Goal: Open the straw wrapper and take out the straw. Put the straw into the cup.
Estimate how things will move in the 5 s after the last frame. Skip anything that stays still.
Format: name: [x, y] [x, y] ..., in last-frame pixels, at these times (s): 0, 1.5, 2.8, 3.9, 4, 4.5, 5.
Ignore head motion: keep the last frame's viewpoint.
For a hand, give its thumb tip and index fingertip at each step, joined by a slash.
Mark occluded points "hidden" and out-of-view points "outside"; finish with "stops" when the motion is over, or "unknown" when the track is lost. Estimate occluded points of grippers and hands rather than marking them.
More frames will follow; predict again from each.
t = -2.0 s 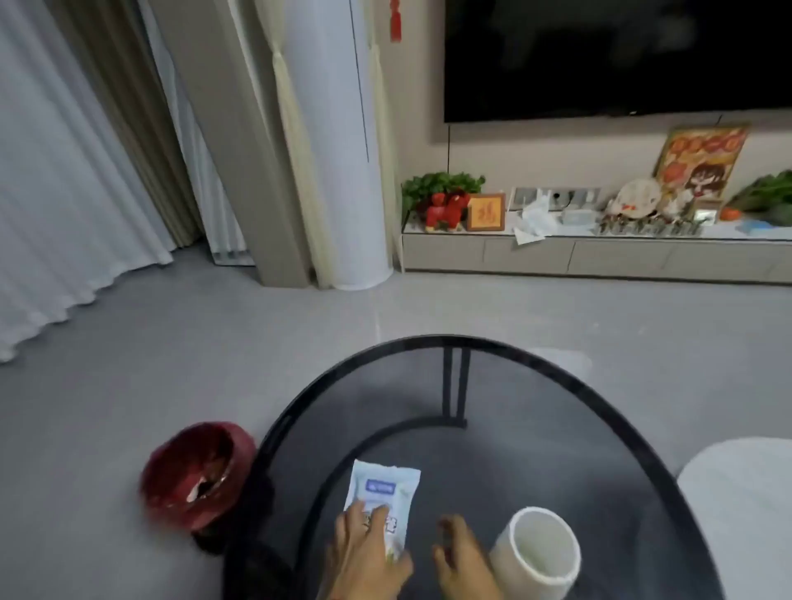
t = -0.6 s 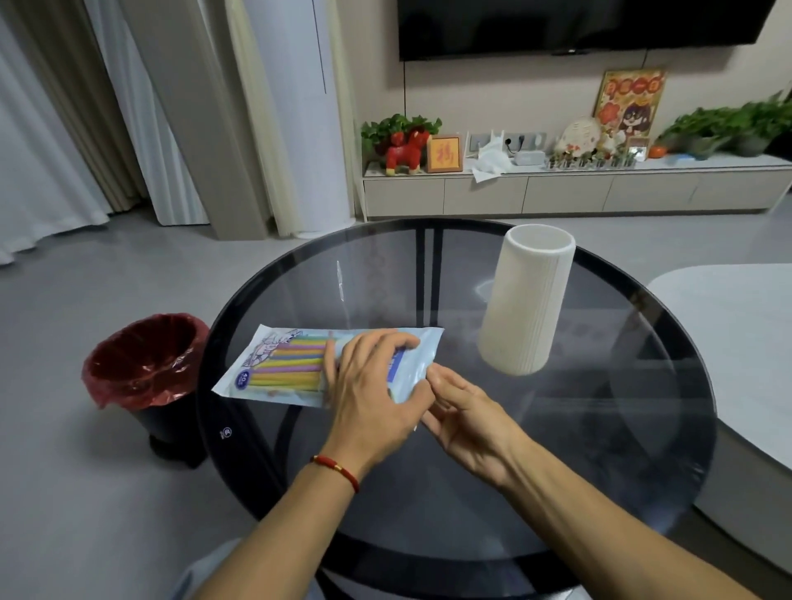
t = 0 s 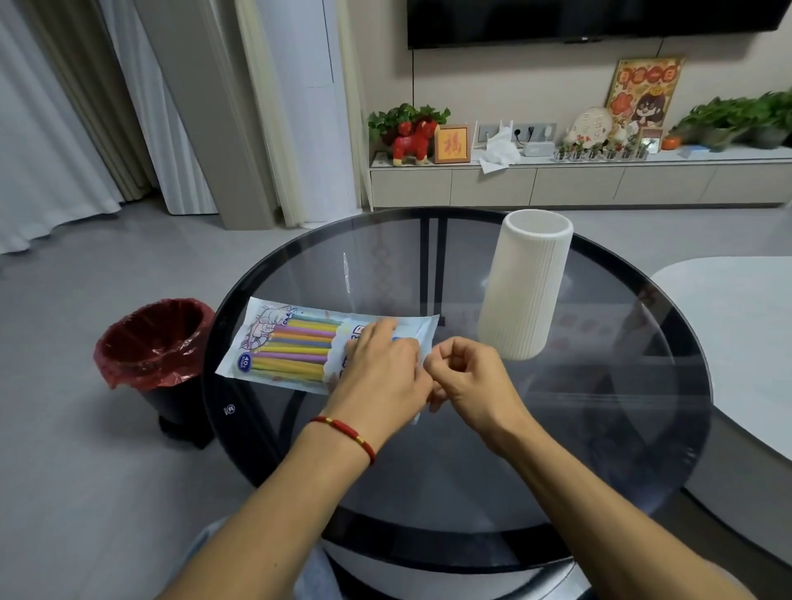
light blue straw packet: [324, 351] [320, 366] [312, 382] [281, 394] [281, 396] [268, 401] [264, 403]
bunch of colorful straws: hidden [428, 365] [487, 363] [557, 334] [566, 329] [673, 175] [539, 277]
left hand: [420, 366]/[413, 370] [425, 393]/[407, 346] [389, 401]/[412, 348] [450, 373]/[440, 369] [450, 373]/[439, 369] [460, 396]/[459, 340] [575, 381]/[542, 334]
right hand: [428, 363]/[425, 372] [441, 361]/[441, 365] [463, 341]/[455, 346] [493, 316]/[487, 334] [501, 309]/[488, 334] [602, 186]/[609, 225] [507, 289]/[517, 301]

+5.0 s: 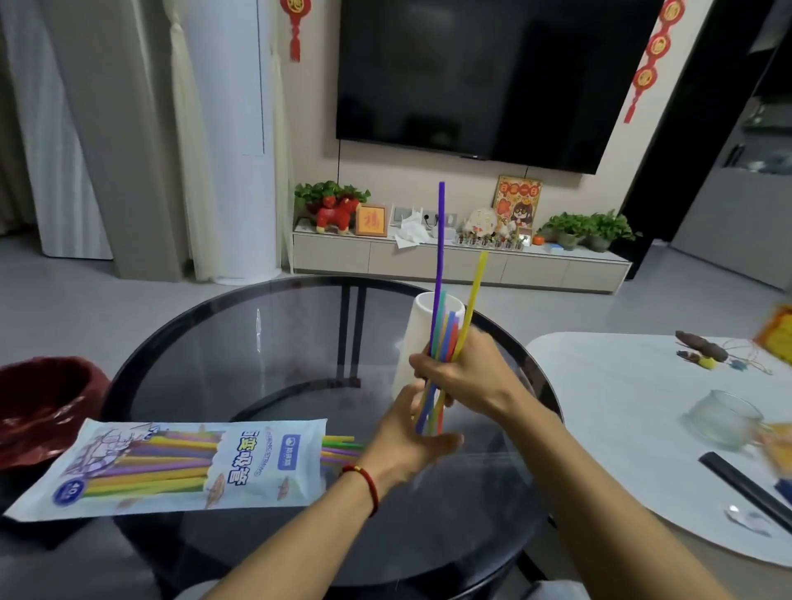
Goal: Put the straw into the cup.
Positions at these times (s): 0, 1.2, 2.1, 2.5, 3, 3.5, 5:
light blue straw packet: [186, 468] [186, 468] [186, 468] [184, 466] [222, 451] [205, 445] [206, 460]
bunch of colorful straws: [442, 346] [449, 384] [495, 267] [451, 298] stops
bunch of colorful straws: hidden hidden hidden [359, 453] [359, 452] [382, 464] [466, 372]
left hand: [469, 431]/[445, 393] [454, 431]/[455, 418] [390, 408]/[382, 373] [341, 477]/[332, 385] [342, 503]/[352, 407] [354, 466]/[356, 449] [367, 463]/[375, 450]
right hand: [418, 356]/[425, 366] [414, 397]/[419, 395] [449, 278]/[454, 292] [502, 310]/[502, 311] [353, 462]/[374, 451] [402, 473]/[413, 488] [446, 375]/[449, 392]

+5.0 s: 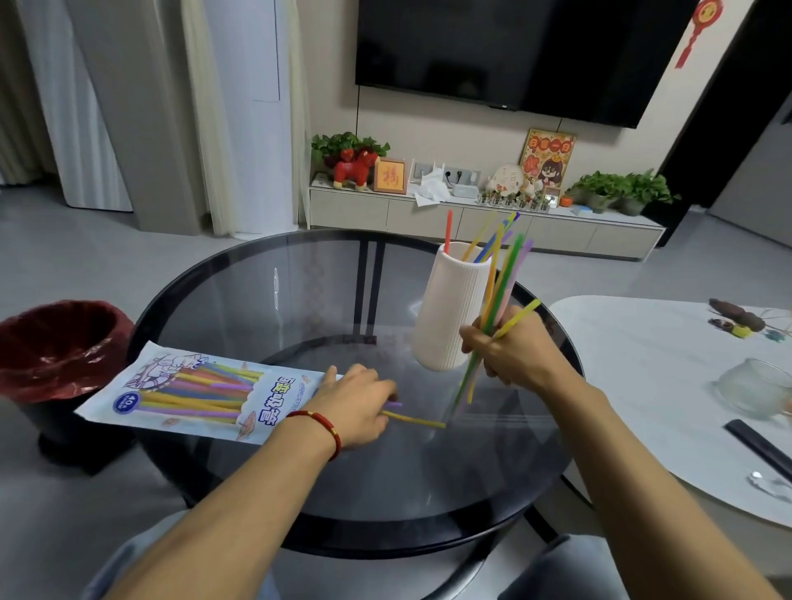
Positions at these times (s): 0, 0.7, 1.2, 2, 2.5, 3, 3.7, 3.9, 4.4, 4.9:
light blue straw packet: [229, 398] [228, 398] [228, 398] [228, 398] [228, 398] [224, 397] [260, 338] [254, 330] [241, 394] [222, 398]
bunch of colorful straws: [491, 324] [489, 329] [492, 332] [520, 182] [486, 239] hidden hidden hidden hidden hidden
bunch of colorful straws: hidden hidden hidden hidden hidden hidden [386, 418] [386, 420] [396, 388] [452, 363]
left hand: [386, 410]/[394, 399] [420, 410]/[427, 383] [419, 407]/[426, 385] [398, 376]/[410, 349] [385, 377]/[389, 338] [343, 466]/[351, 362] [348, 428]/[390, 342] [342, 429]/[388, 342] [356, 449]/[371, 350] [381, 388]/[375, 387]
right hand: [469, 328]/[471, 345] [465, 326]/[462, 356] [461, 340]/[468, 358] [475, 212]/[490, 227] [470, 204]/[503, 171] [483, 221]/[488, 191] [400, 375]/[380, 401] [379, 384]/[367, 394] [415, 379]/[414, 381] [514, 336]/[505, 336]

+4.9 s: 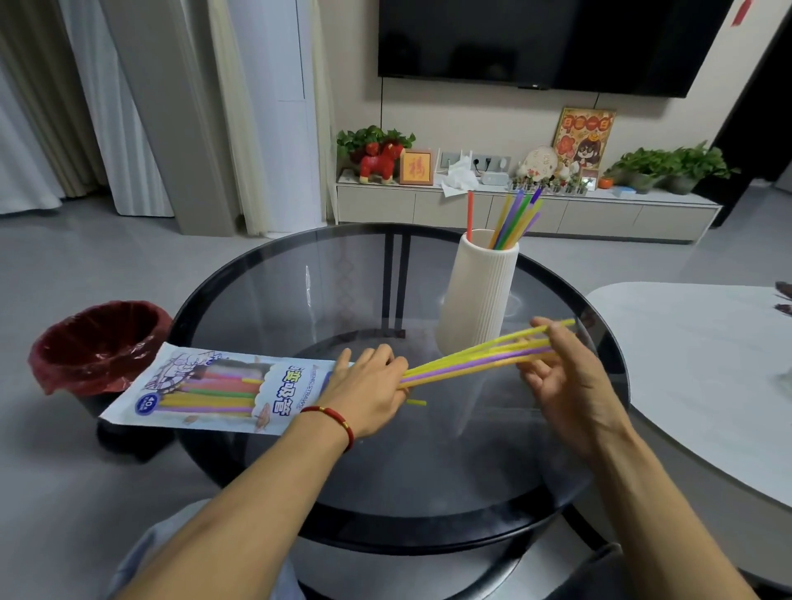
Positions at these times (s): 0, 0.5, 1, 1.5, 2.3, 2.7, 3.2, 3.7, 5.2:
light blue straw packet: [247, 392] [242, 391] [236, 394] [236, 394] [236, 394] [235, 393] [267, 368] [260, 381] [251, 399]
bunch of colorful straws: [476, 356] [536, 285] [515, 329] [666, 202] [492, 219] [500, 227] hidden hidden hidden
bunch of colorful straws: hidden hidden hidden hidden hidden hidden [401, 393] [406, 388] [456, 369]
left hand: [404, 382]/[398, 381] [416, 408]/[404, 367] [433, 410]/[423, 365] [432, 355]/[427, 318] [418, 354]/[422, 323] [385, 419]/[376, 329] [320, 412]/[362, 349] [338, 423]/[369, 332] [403, 391]/[396, 390]
right hand: [543, 326]/[533, 327] [478, 299]/[477, 317] [479, 351]/[480, 371] [572, 212]/[552, 223] [479, 176]/[503, 186] [511, 163]/[511, 145] [424, 369]/[408, 383] [420, 375]/[414, 378] [432, 350]/[421, 360]

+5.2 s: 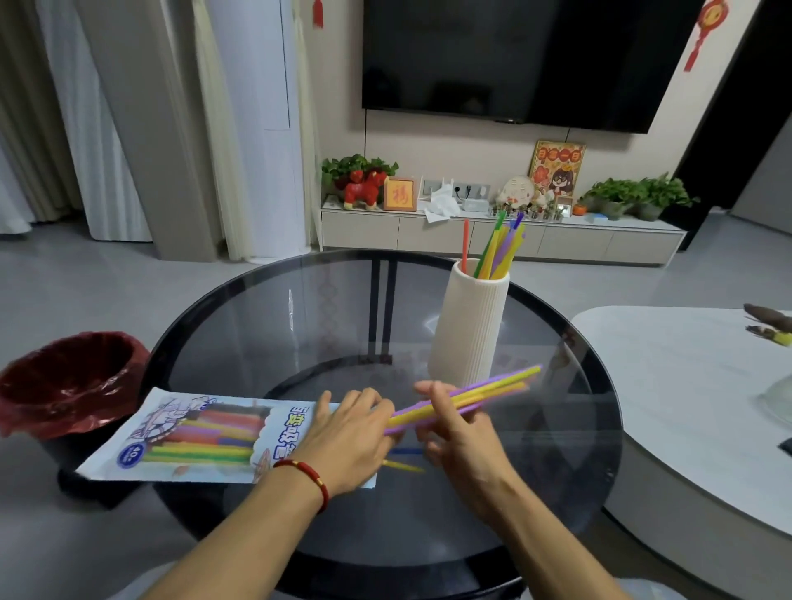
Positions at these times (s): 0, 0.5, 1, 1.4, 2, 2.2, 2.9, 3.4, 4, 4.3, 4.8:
light blue straw packet: [235, 439] [229, 444] [229, 444] [229, 444] [229, 444] [229, 444] [229, 444] [232, 441] [264, 448] [261, 450] [249, 443]
bunch of colorful straws: [452, 401] [545, 319] [508, 354] [632, 227] [518, 199] [503, 226] [480, 259] hidden hidden hidden hidden
bunch of colorful straws: hidden hidden hidden hidden hidden hidden hidden [399, 477] [419, 444] [416, 436] [416, 431]
left hand: [397, 425]/[389, 424] [406, 436]/[396, 423] [419, 410]/[421, 383] [442, 387]/[440, 348] [431, 386]/[426, 356] [420, 388]/[418, 370] [403, 385]/[399, 370] [358, 521]/[359, 398] [379, 482]/[396, 394] [370, 480]/[387, 389] [353, 481]/[378, 388]
right hand: [429, 383]/[415, 392] [518, 307]/[516, 336] [477, 356]/[489, 372] [576, 219]/[559, 245] [471, 225]/[488, 234] [465, 215]/[499, 209] [479, 209]/[482, 191] [446, 289]/[443, 290] [414, 404]/[409, 413] [408, 421]/[412, 427] [430, 427]/[433, 427]

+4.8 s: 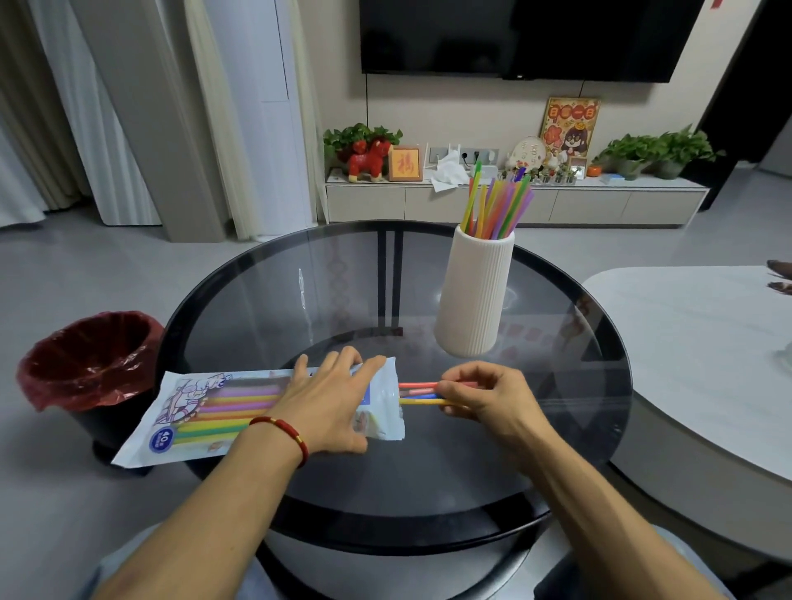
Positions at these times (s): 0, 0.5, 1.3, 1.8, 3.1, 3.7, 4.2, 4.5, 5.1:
light blue straw packet: [262, 408] [257, 414] [253, 416] [253, 416] [253, 416] [253, 416] [265, 411] [274, 359] [270, 398]
bunch of colorful straws: [423, 393] [467, 367] [514, 319] [563, 152] [494, 198] hidden hidden hidden hidden
left hand: [364, 442]/[385, 354] [414, 392]/[407, 386] [426, 397]/[428, 370] [407, 351]/[426, 325] [382, 348]/[398, 318] [403, 364]/[396, 303] [377, 449]/[384, 355] [372, 411]/[415, 330] [347, 423]/[386, 324]
right hand: [437, 389]/[440, 389] [510, 339]/[504, 342] [479, 331]/[482, 349] [519, 173]/[511, 202] [505, 156]/[520, 104] [486, 180]/[483, 152] [453, 369]/[440, 375] [426, 378]/[411, 388] [446, 374]/[446, 371]

